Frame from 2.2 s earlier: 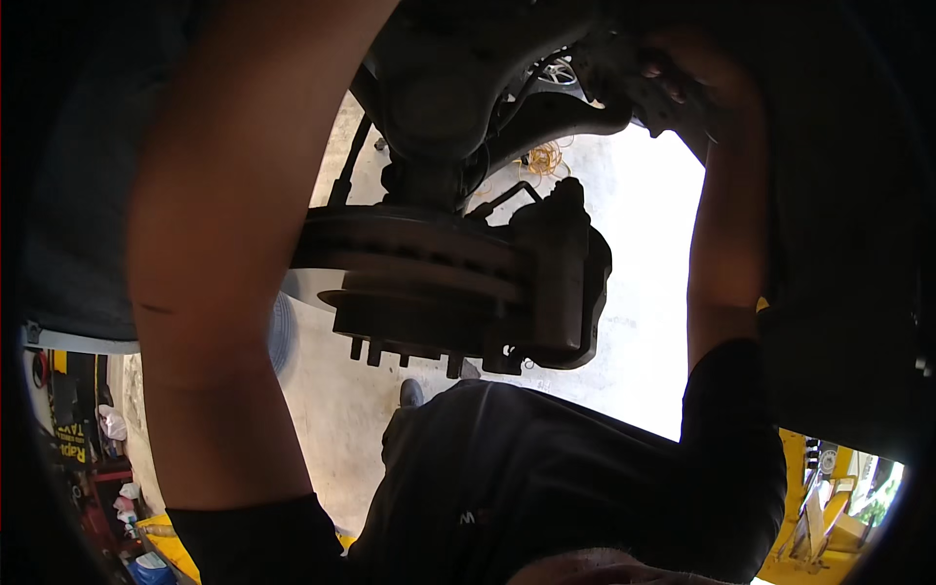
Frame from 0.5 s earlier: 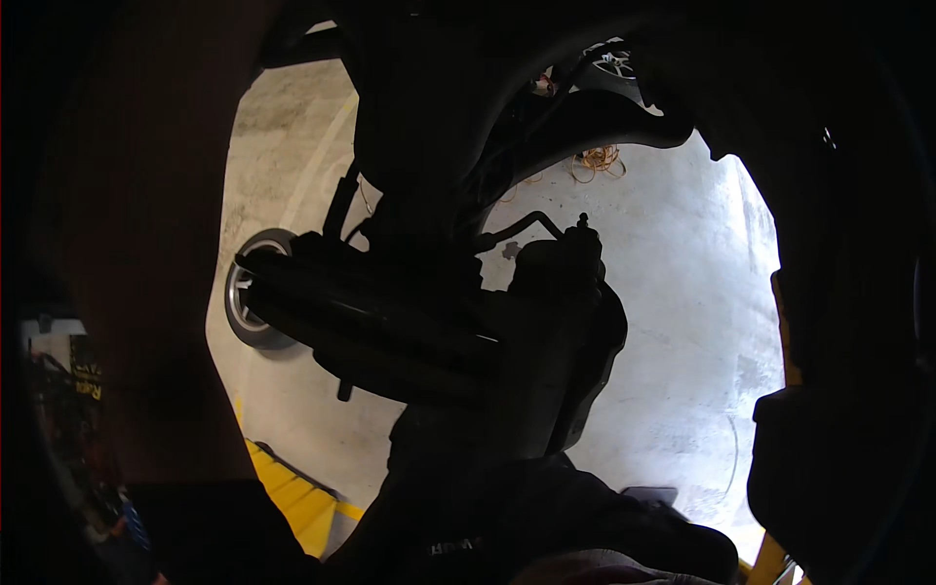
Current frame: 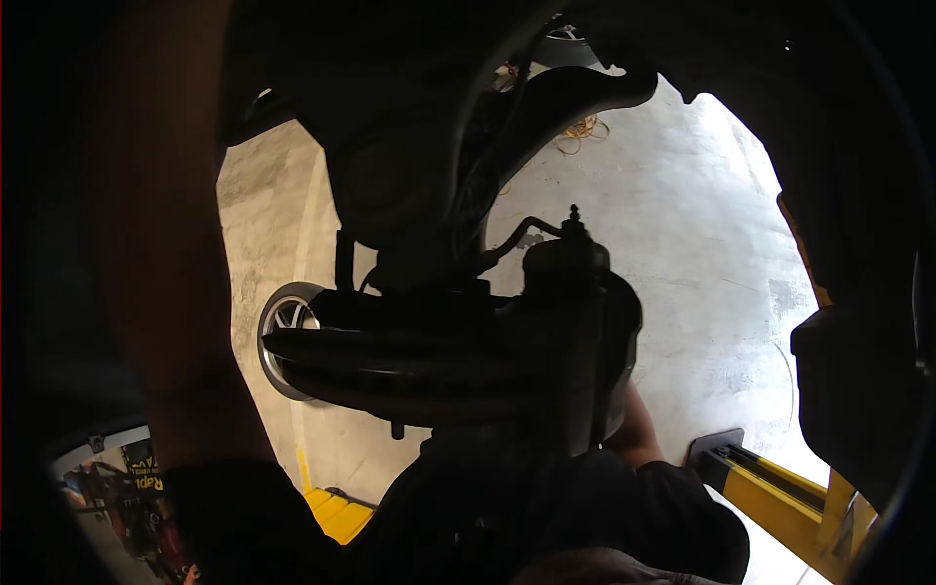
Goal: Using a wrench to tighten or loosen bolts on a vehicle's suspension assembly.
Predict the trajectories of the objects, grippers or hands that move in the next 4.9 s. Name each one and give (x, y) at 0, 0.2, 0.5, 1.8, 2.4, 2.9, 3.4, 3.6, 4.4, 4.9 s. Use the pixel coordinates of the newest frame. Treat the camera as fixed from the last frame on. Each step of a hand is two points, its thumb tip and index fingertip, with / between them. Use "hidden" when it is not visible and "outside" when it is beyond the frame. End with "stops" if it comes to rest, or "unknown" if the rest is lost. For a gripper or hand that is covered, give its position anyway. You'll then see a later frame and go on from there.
silver combination wrench: hidden (631, 346) (699, 128) (613, 43) (632, 61) (660, 70) (631, 47) (625, 52) (585, 35) (628, 64)
right hand: (584, 321)/(584, 324) (617, 325)/(613, 323) (697, 148)/(689, 142) (613, 67)/(623, 27) (639, 85)/(630, 74) (648, 32)/(642, 47) (621, 61)/(635, 26) (638, 61)/(649, 20) (591, 61)/(598, 13) (634, 62)/(620, 37)

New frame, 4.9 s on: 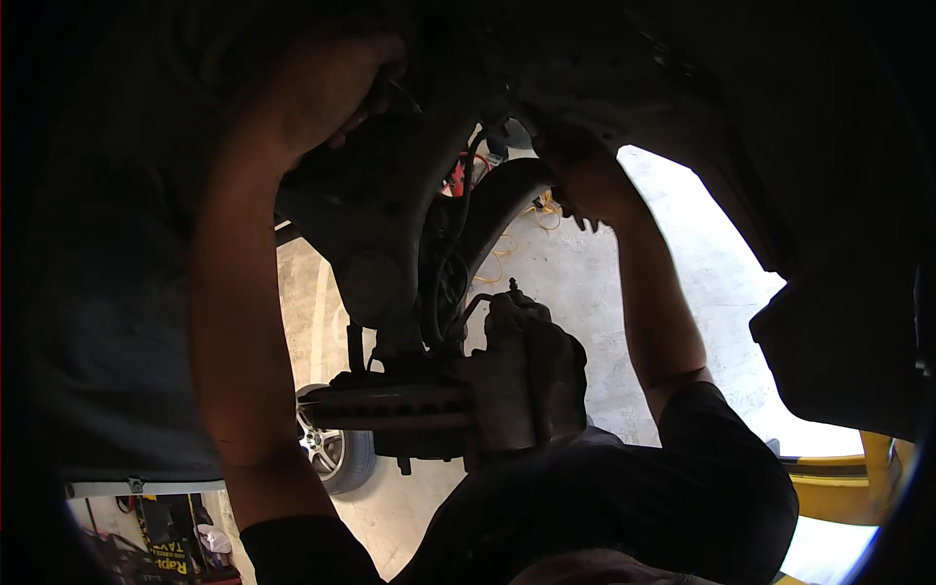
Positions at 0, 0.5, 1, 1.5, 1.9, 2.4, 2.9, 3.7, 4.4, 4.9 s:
silver combination wrench: (541, 148) (528, 133) (532, 143) (542, 152) (537, 143) (530, 132) (554, 154) (520, 133) (523, 130) (532, 141)
dark steel wrench: (401, 92) (406, 97) (413, 109) (409, 106) (406, 103) (403, 100) (402, 107) (406, 111) (423, 98) (363, 104)
left hand: (396, 35)/(392, 67) (384, 54)/(387, 73) (403, 85)/(411, 62) (432, 63)/(431, 70) (444, 49)/(439, 57) (390, 57)/(398, 61) (396, 63)/(414, 45) (413, 79)/(423, 78) (421, 32)/(424, 39) (387, 60)/(384, 42)
right hand: (543, 145)/(532, 126) (534, 150)/(532, 111) (535, 145)/(532, 108) (543, 139)/(540, 127) (526, 145)/(520, 105) (533, 146)/(531, 124) (540, 138)/(537, 128) (517, 148)/(517, 113) (520, 142)/(522, 115) (522, 134)/(512, 104)

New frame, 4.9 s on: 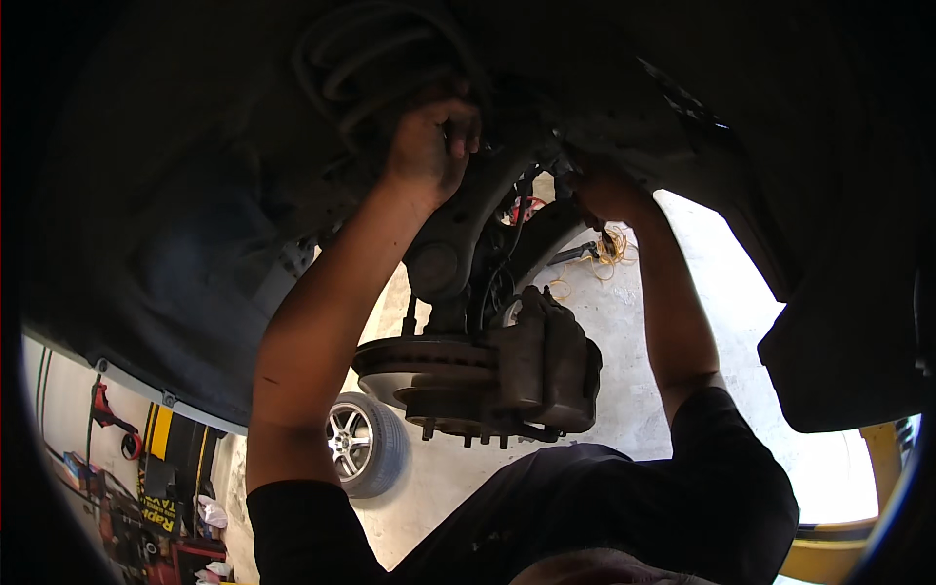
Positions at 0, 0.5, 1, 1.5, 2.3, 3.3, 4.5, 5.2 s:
silver combination wrench: (579, 181) (569, 170) (584, 183) (588, 182) (586, 184) (593, 190) (574, 175) (599, 179)
dark steel wrench: (449, 135) (469, 132) hidden hidden (453, 156) (457, 181) (457, 166) (464, 182)
left hand: (467, 106)/(465, 93) (466, 87)/(463, 77) (495, 116)/(496, 104) (488, 145)/(487, 146) (479, 163)/(477, 164) (481, 193)/(476, 178) (470, 179)/(471, 176) (482, 195)/(488, 175)
right hand: (571, 175)/(564, 150) (570, 182)/(578, 152) (581, 198)/(588, 176) (599, 206)/(594, 176) (587, 187)/(564, 155) (598, 181)/(586, 174) (585, 199)/(589, 175) (593, 163)/(596, 182)

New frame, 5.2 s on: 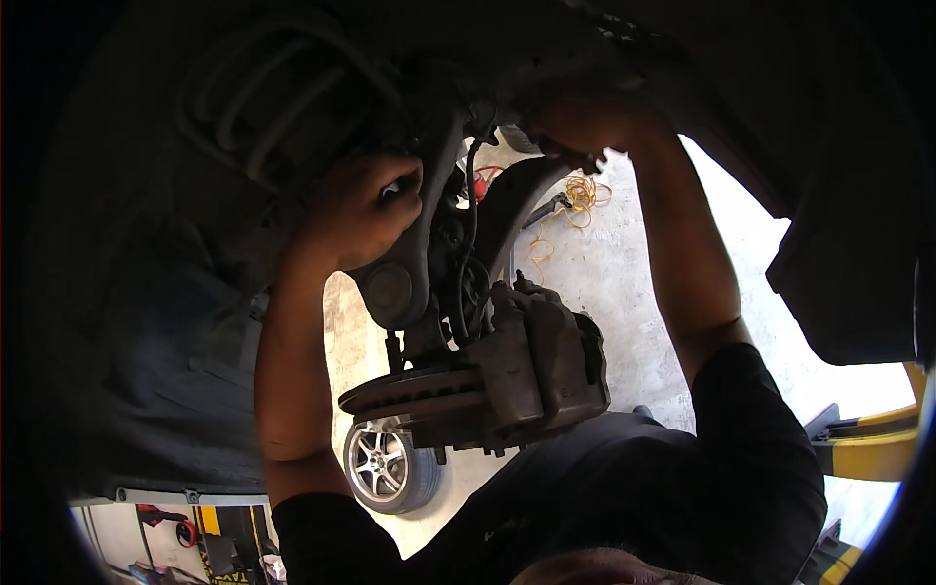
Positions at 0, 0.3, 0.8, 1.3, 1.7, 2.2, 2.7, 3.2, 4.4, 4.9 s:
silver combination wrench: (541, 136) (550, 135) (544, 128) (521, 141) (533, 146) (556, 115) (524, 147) (532, 129) (512, 132) (532, 101)
dark steel wrench: (390, 189) (389, 193) (382, 188) (392, 188) (400, 189) (394, 181) hidden hidden hidden (374, 167)
left hand: (413, 198)/(415, 172) (408, 199)/(411, 168) (401, 193)/(404, 176) (388, 179)/(403, 168) (413, 193)/(413, 171) (418, 188)/(419, 163) (389, 169)/(402, 156) (395, 193)/(403, 167) (366, 182)/(382, 153) (378, 189)/(390, 156)
right hand: (529, 121)/(539, 140) (518, 99)/(519, 115) (513, 109)/(500, 93) (526, 159)/(526, 145) (541, 154)/(531, 124) (533, 107)/(567, 118) (537, 177)/(537, 156) (545, 154)/(540, 147) (523, 156)/(515, 141) (510, 37)/(553, 73)

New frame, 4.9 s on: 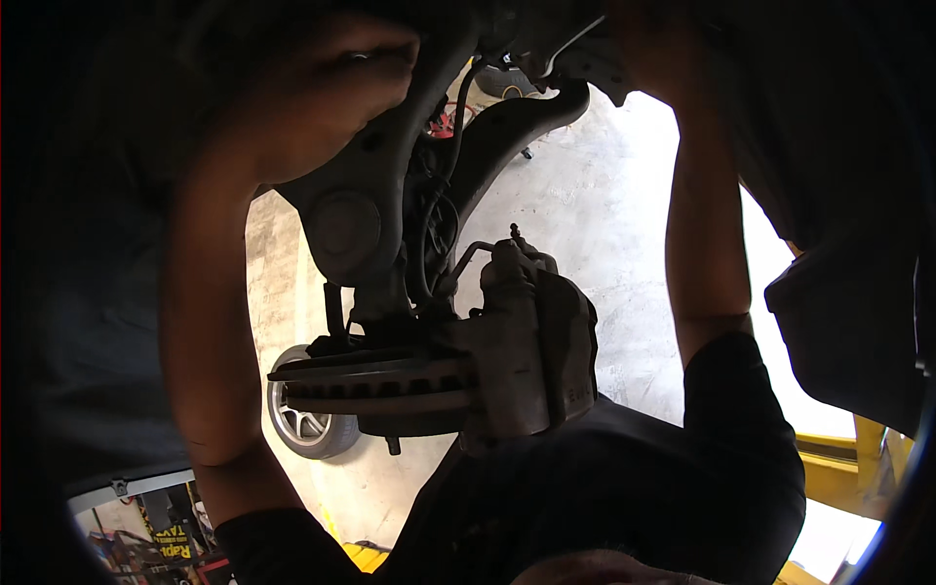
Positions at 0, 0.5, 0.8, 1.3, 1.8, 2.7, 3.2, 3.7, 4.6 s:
silver combination wrench: (585, 32) outside (524, 2) (586, 84) outside (553, 99) (569, 62) (553, 85) (592, 92)
dark steel wrench: (358, 57) (372, 44) (382, 49) (358, 38) (365, 36) hidden hidden hidden hidden
left hand: (356, 87)/(383, 47) (384, 74)/(402, 42) (381, 72)/(398, 43) (387, 63)/(397, 52) (377, 61)/(398, 36) (391, 55)/(399, 67) (390, 73)/(422, 30) (375, 77)/(396, 38) (336, 78)/(360, 44)
right hand: outside/(616, 13) outside outside (581, 77)/(570, 62) outside (536, 90)/(528, 80) (618, 82)/(595, 65) (595, 106)/(552, 72) (626, 97)/(600, 75)

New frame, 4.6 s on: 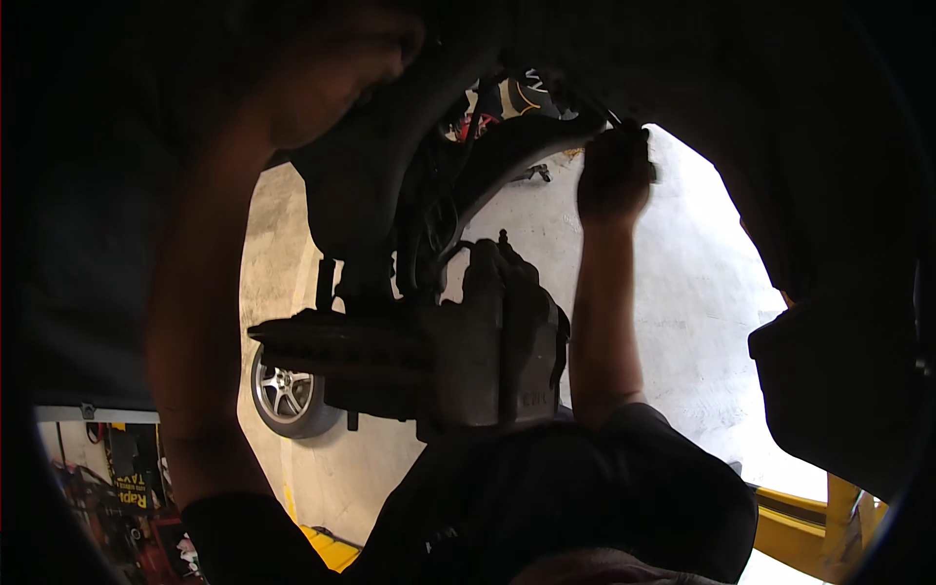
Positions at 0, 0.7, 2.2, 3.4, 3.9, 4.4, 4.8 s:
silver combination wrench: (608, 117) outside (556, 115) (624, 90) (601, 5) (556, 98) (561, 104)
left hand: (361, 65)/(390, 38) (413, 57)/(420, 46) (388, 62)/(414, 45) (413, 72)/(425, 49) (421, 68)/(438, 49) (425, 54)/(428, 46) (399, 66)/(418, 48)
right hand: (640, 126)/(618, 102) outside (560, 136)/(550, 145) (645, 89)/(642, 59) outside (558, 146)/(577, 104) (577, 121)/(567, 128)

